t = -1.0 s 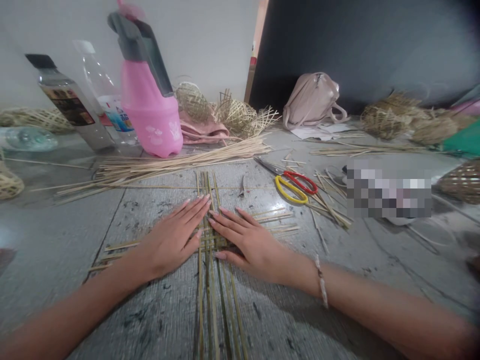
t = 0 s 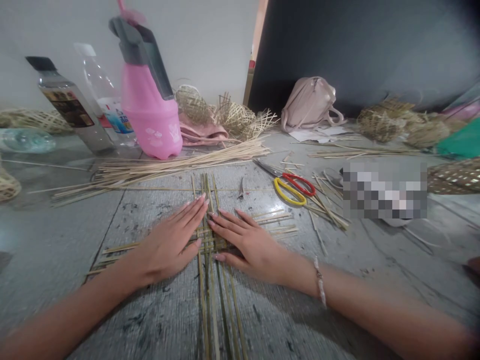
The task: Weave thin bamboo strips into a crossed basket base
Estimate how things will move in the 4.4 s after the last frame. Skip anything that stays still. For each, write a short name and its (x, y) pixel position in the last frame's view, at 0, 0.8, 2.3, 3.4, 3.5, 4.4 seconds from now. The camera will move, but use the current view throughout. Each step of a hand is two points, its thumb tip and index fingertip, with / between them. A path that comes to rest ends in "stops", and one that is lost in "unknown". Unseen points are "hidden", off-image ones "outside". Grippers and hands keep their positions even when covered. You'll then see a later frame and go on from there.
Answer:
left hand: (197, 237)/(210, 205) (199, 241)/(209, 204) (203, 234)/(208, 204) (203, 231)/(212, 202) (203, 233)/(212, 203) (206, 230)/(209, 200)

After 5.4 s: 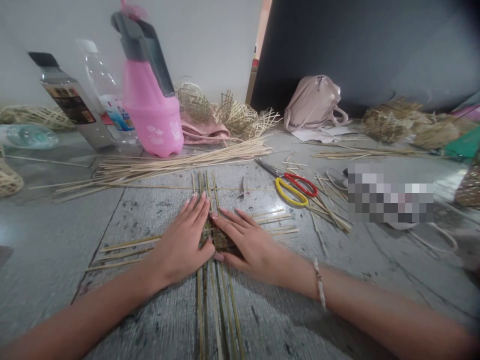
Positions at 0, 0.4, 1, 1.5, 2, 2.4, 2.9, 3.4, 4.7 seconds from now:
left hand: (206, 235)/(209, 201) (206, 239)/(214, 203) (210, 231)/(212, 201) (210, 231)/(213, 202) (209, 240)/(214, 202) (210, 234)/(214, 200) (209, 228)/(214, 215) (217, 232)/(216, 211) (217, 242)/(218, 209)
right hand: (214, 259)/(210, 218) (213, 259)/(210, 218) (213, 259)/(211, 212) (213, 259)/(212, 214) (217, 257)/(213, 214) (215, 258)/(212, 214) (221, 255)/(214, 218) (222, 253)/(213, 219) (228, 228)/(217, 206)

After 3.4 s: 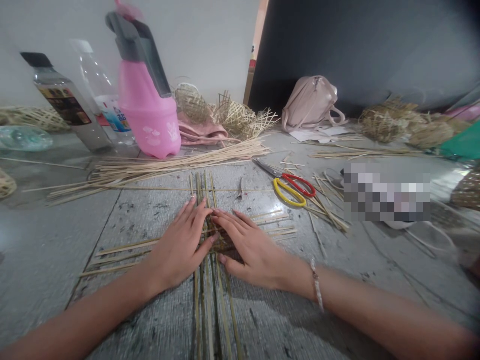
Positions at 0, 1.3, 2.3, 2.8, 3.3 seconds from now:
left hand: (215, 234)/(214, 212) (215, 244)/(216, 211) (211, 251)/(217, 217) (218, 248)/(219, 218) (213, 248)/(219, 219)
right hand: (220, 256)/(211, 221) (226, 229)/(214, 207) (226, 229)/(214, 208) (225, 229)/(212, 208) (218, 231)/(212, 207)

